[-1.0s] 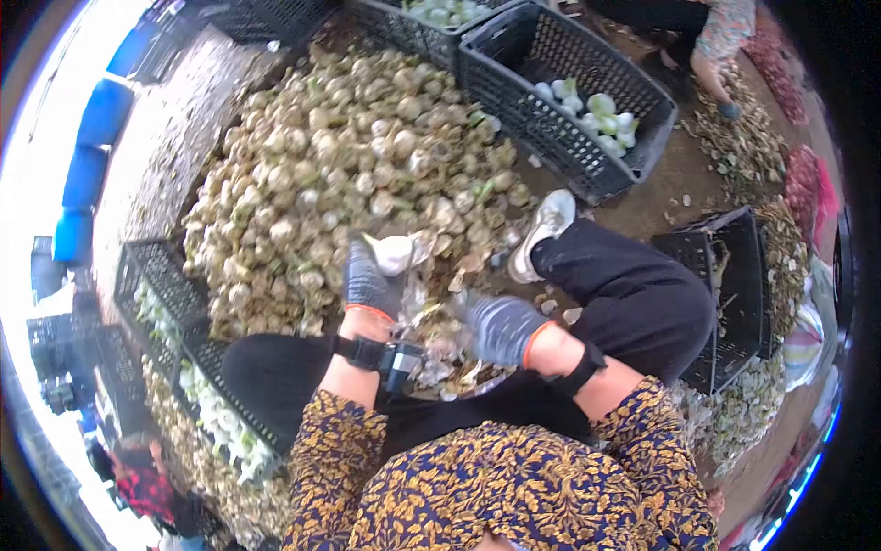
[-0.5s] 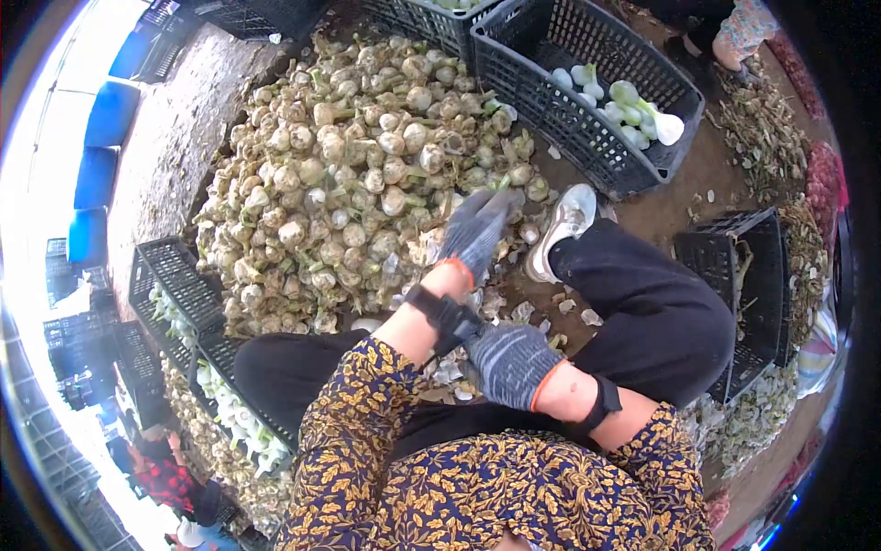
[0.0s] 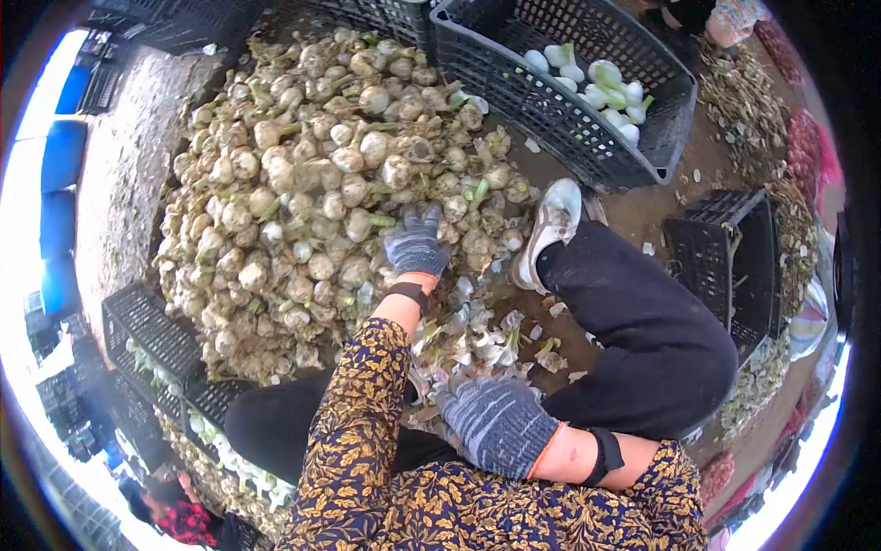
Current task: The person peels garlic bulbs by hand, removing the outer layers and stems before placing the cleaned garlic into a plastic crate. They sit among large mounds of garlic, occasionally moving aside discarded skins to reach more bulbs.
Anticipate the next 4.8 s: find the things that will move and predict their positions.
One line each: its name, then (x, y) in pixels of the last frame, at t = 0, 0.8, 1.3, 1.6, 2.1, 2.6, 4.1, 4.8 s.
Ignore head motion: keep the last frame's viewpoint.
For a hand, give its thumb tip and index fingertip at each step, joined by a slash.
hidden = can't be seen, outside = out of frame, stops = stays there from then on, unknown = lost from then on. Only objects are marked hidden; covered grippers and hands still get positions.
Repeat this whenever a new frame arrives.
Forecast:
garlic bulb with green stem: hidden (451, 330) (460, 352) (462, 347) (453, 348) (459, 341) (393, 337) (455, 371)
left hand: (446, 242)/(430, 205) (440, 343)/(420, 303) (456, 372)/(437, 330) (447, 360)/(430, 322) (431, 359)/(423, 320) (420, 328)/(450, 307) (365, 321)/(390, 312) (439, 350)/(458, 324)
right hand: (457, 426)/(454, 402) (475, 328)/(483, 309) (492, 351)/(491, 321) (483, 343)/(484, 320) (480, 356)/(479, 329) (491, 338)/(491, 313) (519, 292)/(517, 265) (461, 375)/(477, 353)

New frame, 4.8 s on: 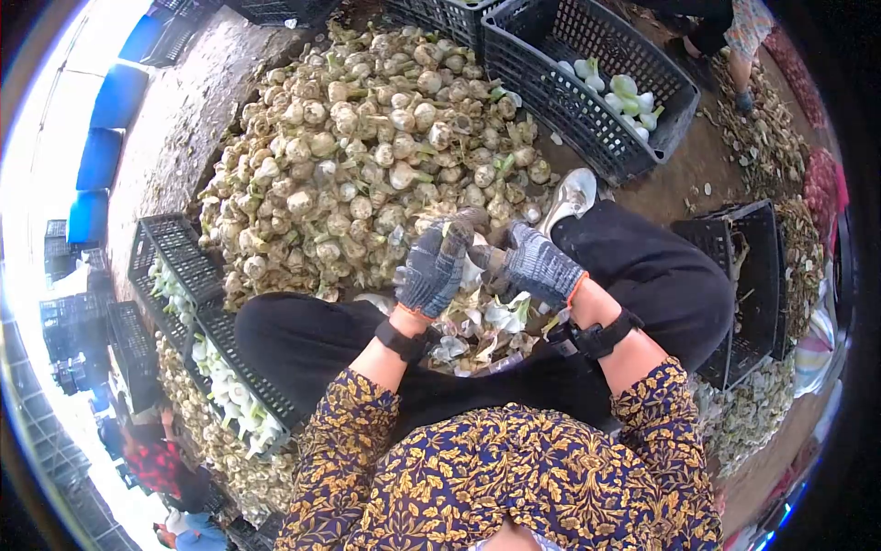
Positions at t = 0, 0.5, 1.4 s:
garlic bulb with green stem: (469, 258) (474, 264) (478, 226)
left hand: (459, 226)/(477, 222) (470, 235)/(478, 229) (455, 200)/(488, 199)
right hand: (475, 250)/(490, 253) (495, 259)/(502, 246) (537, 196)/(539, 189)

